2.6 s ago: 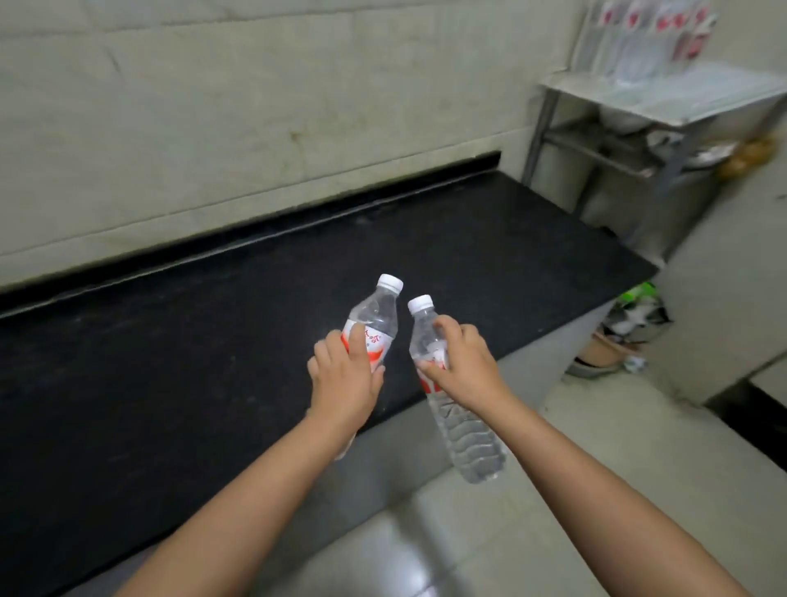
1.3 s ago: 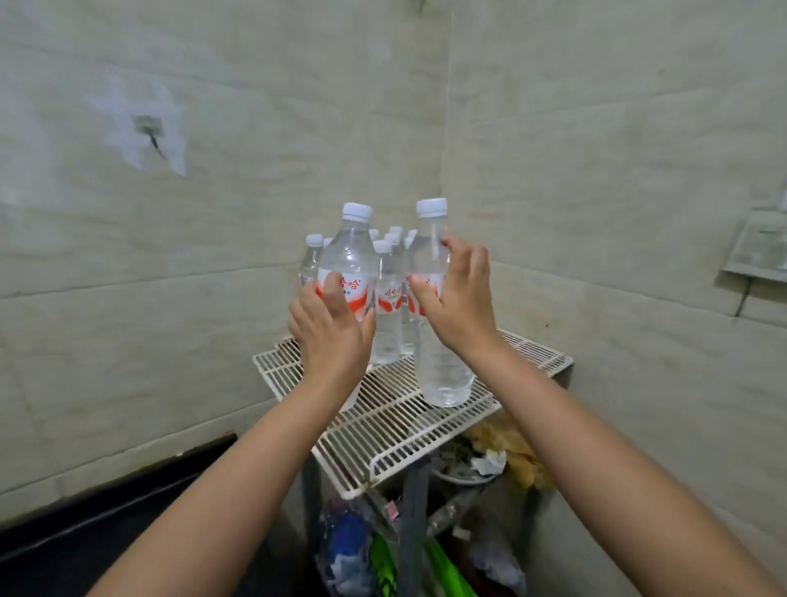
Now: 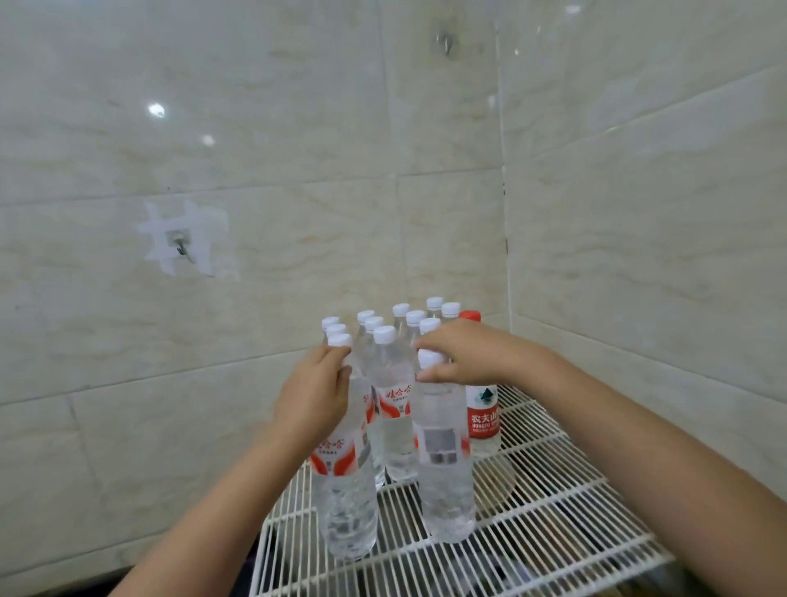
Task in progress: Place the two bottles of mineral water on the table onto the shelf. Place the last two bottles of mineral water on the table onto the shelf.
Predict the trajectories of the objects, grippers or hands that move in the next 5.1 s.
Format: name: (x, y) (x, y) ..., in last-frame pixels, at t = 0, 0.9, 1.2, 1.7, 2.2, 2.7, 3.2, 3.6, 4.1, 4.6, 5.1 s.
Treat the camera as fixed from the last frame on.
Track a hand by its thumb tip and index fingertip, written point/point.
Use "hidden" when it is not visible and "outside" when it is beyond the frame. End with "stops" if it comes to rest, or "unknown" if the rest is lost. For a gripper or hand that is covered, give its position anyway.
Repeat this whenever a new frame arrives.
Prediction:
clear water bottle with white cap and red-white label: (343, 450) (364, 439) (371, 440) (373, 440) (368, 434) (367, 397) stops
clear water bottle with white cap and red-white label: (443, 446) (413, 426) (417, 424) (418, 427) (418, 422) (416, 398) stops
left hand: (344, 359)/(347, 336) (355, 365)/(346, 363) (370, 359)/(362, 352) (362, 350)/(355, 357) (343, 364)/(335, 334) outside unknown
right hand: (414, 372)/(421, 369) (380, 356)/(395, 348) (387, 349)/(403, 348) (382, 354)/(390, 341) (388, 348)/(402, 308) outside unknown

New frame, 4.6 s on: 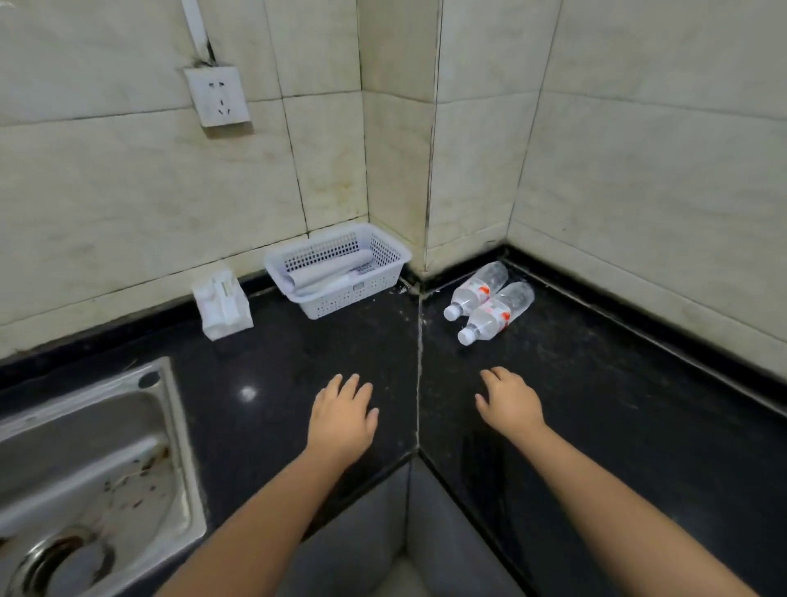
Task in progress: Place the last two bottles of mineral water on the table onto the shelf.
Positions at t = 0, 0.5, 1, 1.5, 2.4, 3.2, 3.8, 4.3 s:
clear water bottle with white cap and red-white label: (477, 289) (477, 289) (481, 286) (456, 336) (423, 387) outside hidden hidden
clear water bottle with white cap and red-white label: (498, 313) (497, 315) (555, 371) (565, 396) (538, 437) hidden hidden hidden
left hand: (376, 402)/(369, 375) (405, 333)/(405, 320) (489, 298)/(470, 285) (448, 340)/(463, 321) (445, 369)/(434, 336) unknown
right hand: (475, 394)/(481, 370) (492, 325)/(479, 297) (522, 355)/(538, 338) (539, 352)/(574, 358) (479, 436)/(526, 414) unknown

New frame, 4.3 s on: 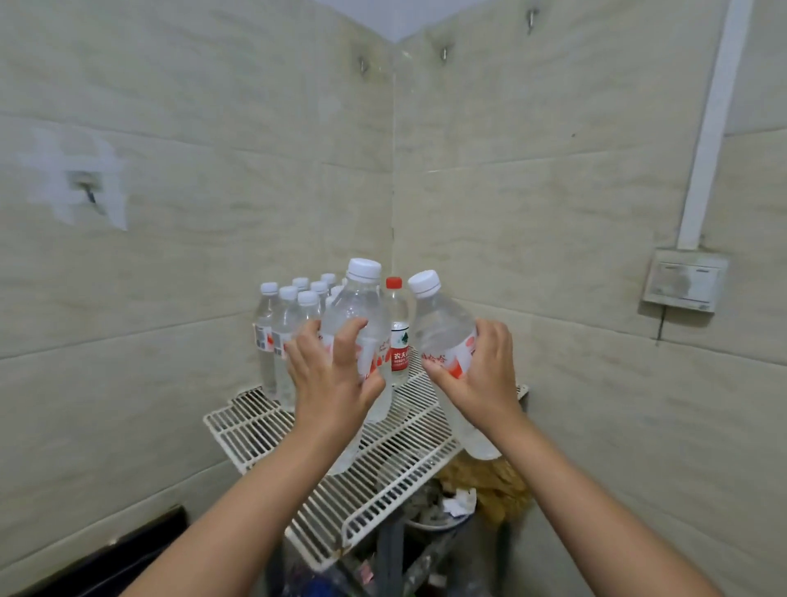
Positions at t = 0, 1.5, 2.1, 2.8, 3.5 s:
clear water bottle with white cap and red-white label: (354, 367) (425, 348) (431, 350) (430, 350) (409, 342)
clear water bottle with white cap and red-white label: (455, 366) (456, 340) (464, 338) (463, 341) (430, 333)
left hand: (379, 370)/(358, 318) (417, 300)/(407, 290) (434, 296)/(408, 291) (427, 300)/(412, 306) (403, 293)/(390, 296)
right hand: (418, 359)/(460, 327) (451, 291)/(424, 283) (447, 297)/(437, 289) (449, 302)/(431, 284) (417, 292)/(410, 288)

